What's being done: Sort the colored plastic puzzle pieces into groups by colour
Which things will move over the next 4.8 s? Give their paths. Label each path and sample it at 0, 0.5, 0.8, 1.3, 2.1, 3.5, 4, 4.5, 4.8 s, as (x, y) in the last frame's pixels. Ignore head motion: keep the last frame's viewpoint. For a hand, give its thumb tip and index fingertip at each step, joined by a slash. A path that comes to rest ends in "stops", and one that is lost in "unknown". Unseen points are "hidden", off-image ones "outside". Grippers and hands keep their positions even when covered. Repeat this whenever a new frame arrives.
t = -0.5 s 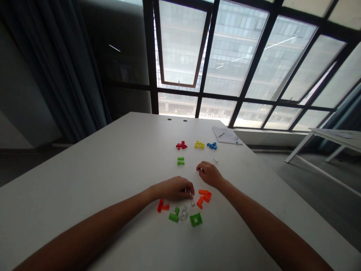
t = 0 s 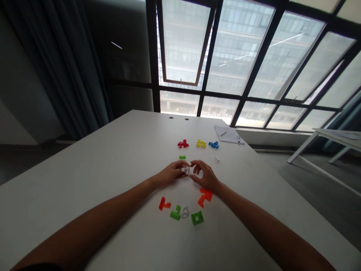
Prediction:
white puzzle piece: (186, 170) (188, 170) (192, 167) (208, 160) (214, 162) (217, 159) stops
straight orange puzzle piece: (205, 191) (205, 191) (205, 191) (205, 191) (205, 191) (201, 190) (192, 170) stops
left hand: (189, 173)/(189, 167) (189, 171)/(188, 166) (187, 168)/(188, 164) (190, 170)/(189, 167) (191, 173)/(191, 172) (200, 191)/(200, 189) (189, 172)/(190, 174) stops
right hand: (191, 176)/(190, 165) (190, 174)/(189, 167) (194, 170)/(193, 164) (210, 161)/(209, 157) (217, 157)/(219, 159) (198, 171)/(195, 172) (192, 173)/(190, 171) (193, 171)/(192, 164) (190, 175)/(189, 167)

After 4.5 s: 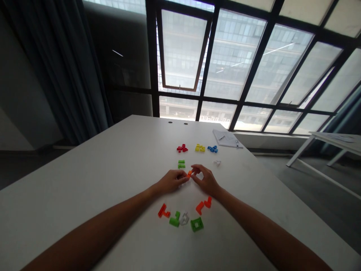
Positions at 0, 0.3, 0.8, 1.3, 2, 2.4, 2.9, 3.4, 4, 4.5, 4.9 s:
straight orange puzzle piece: (190, 175) (189, 174) (200, 164) stops
orange L-shaped puzzle piece: (200, 207) (200, 207) (200, 207) (199, 202) (190, 175) (191, 173) (206, 164) (202, 162) stops
orange L-shaped puzzle piece: (208, 203) (208, 203) (208, 203) (208, 203) (208, 203) (208, 203) (208, 203) (208, 203) (208, 202) (191, 177) (188, 174)
left hand: (189, 178)/(188, 181) (189, 177)/(187, 180) (188, 181)/(188, 185) (203, 213)/(197, 202) (189, 175)/(188, 177) (188, 177)/(187, 172) (187, 179)/(188, 179) (189, 180)/(189, 181) (189, 181)/(189, 182) (188, 180)/(191, 175) (189, 177)/(185, 174)
right hand: (192, 176)/(191, 168) (189, 179)/(188, 172) (204, 167)/(201, 160) (203, 169)/(199, 167) (193, 176)/(192, 174) (194, 174)/(193, 172) (208, 166)/(208, 165) (203, 167)/(203, 158) (214, 200)/(206, 190) (192, 181)/(189, 180) (190, 177)/(191, 174)

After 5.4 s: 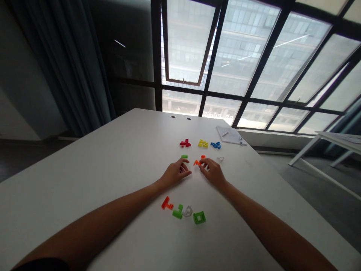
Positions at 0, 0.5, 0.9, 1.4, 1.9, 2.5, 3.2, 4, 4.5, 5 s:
white square puzzle piece: (188, 212) (188, 212) (188, 212) (188, 212) (188, 212) (188, 212) (188, 212) (188, 212) (192, 174) (192, 171)
orange L-shaped puzzle piece: (197, 163) (205, 159) stops
orange T-shaped puzzle piece: (166, 204) (166, 204) (166, 204) (168, 199) (187, 178) (192, 169) (204, 162) stops
left hand: (191, 173)/(189, 165) (189, 174)/(191, 174) (190, 175)/(191, 174) (189, 172)/(190, 171) (190, 169)/(190, 172) (191, 173)/(193, 165) (189, 173)/(192, 171) (189, 175)/(191, 173) (191, 178)/(192, 168) (191, 175)/(192, 168)
right hand: (200, 165)/(200, 164) (210, 161)/(208, 156) (209, 162)/(204, 159) (173, 207)/(168, 204) (191, 184)/(186, 184) (197, 166)/(195, 166) (209, 163)/(205, 162) (190, 206)/(187, 200) (196, 174)/(196, 173) (196, 175)/(194, 170)

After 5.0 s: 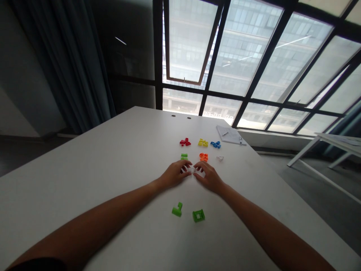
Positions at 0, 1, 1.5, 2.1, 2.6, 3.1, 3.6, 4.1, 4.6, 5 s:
white square puzzle piece: (192, 170) (224, 159) stops
green square puzzle piece: (199, 216) (199, 216) (199, 216) (192, 209) (186, 191) (191, 175) (190, 175) (190, 174) (182, 162) (184, 163)
left hand: (191, 173)/(192, 166) (188, 173)/(192, 171) (188, 174)/(192, 172) (189, 175)/(192, 174) (185, 177)/(189, 174) (189, 177)/(190, 172) (189, 178)/(191, 171) (188, 177)/(189, 171) (182, 171)/(182, 169) (180, 171)/(182, 167)
right hand: (195, 173)/(194, 169) (224, 160)/(230, 155) (225, 158)/(230, 151) (199, 196)/(197, 197) (191, 194)/(188, 190) (194, 179)/(193, 175) (194, 175)/(193, 169) (193, 178)/(192, 172) (185, 197)/(181, 190) (178, 210)/(174, 200)

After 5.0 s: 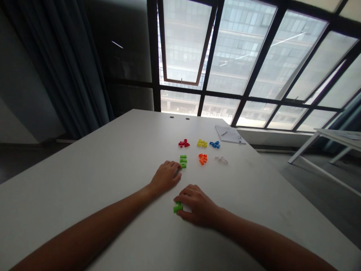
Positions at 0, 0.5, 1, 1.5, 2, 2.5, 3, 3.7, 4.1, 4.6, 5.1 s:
green T-shaped puzzle piece: (178, 207) (185, 187) (193, 175) (191, 177) (183, 170) (185, 167) (182, 162) stops
left hand: (179, 173)/(181, 168) (181, 174)/(185, 166) (186, 180)/(188, 171) (188, 181)/(189, 175) (179, 172)/(180, 166) (182, 174)/(183, 171) (183, 176)/(184, 171) (182, 176)/(183, 169) (185, 185)/(190, 186) (175, 194)/(186, 188) (173, 193)/(180, 184)
right hand: (178, 213)/(173, 203) (186, 192)/(184, 180) (193, 179)/(195, 166) (190, 180)/(195, 167) (191, 184)/(190, 171) (191, 184)/(189, 179) (191, 184)/(189, 179) (191, 184)/(189, 179) (193, 185)/(189, 180) (202, 189)/(196, 184) (206, 187)/(197, 174)

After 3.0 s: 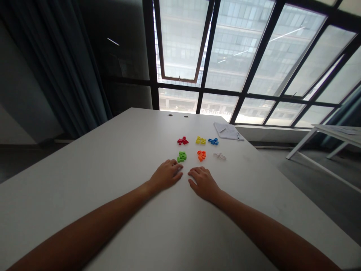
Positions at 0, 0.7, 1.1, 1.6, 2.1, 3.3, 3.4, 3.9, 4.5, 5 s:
bunch of blue puzzle pieces: (213, 142) (213, 142) (213, 142) (213, 142) (213, 142) (213, 142) (213, 142) (213, 142) (213, 142) (206, 140)
left hand: (182, 173)/(183, 168) (181, 172)/(182, 165) (184, 181)/(189, 182) (174, 190)/(185, 184) (172, 189)/(179, 179) (174, 204)/(180, 174) (174, 204)/(180, 173) (178, 200)/(181, 177) (189, 163)/(188, 146) (195, 143)/(187, 134)
right hand: (190, 180)/(188, 175) (190, 180)/(188, 175) (192, 181)/(188, 176) (201, 185)/(194, 180) (204, 182)/(195, 170) (190, 201)/(189, 175) (190, 201)/(189, 174) (190, 199)/(188, 177) (217, 149)/(223, 142) (202, 139)/(205, 137)

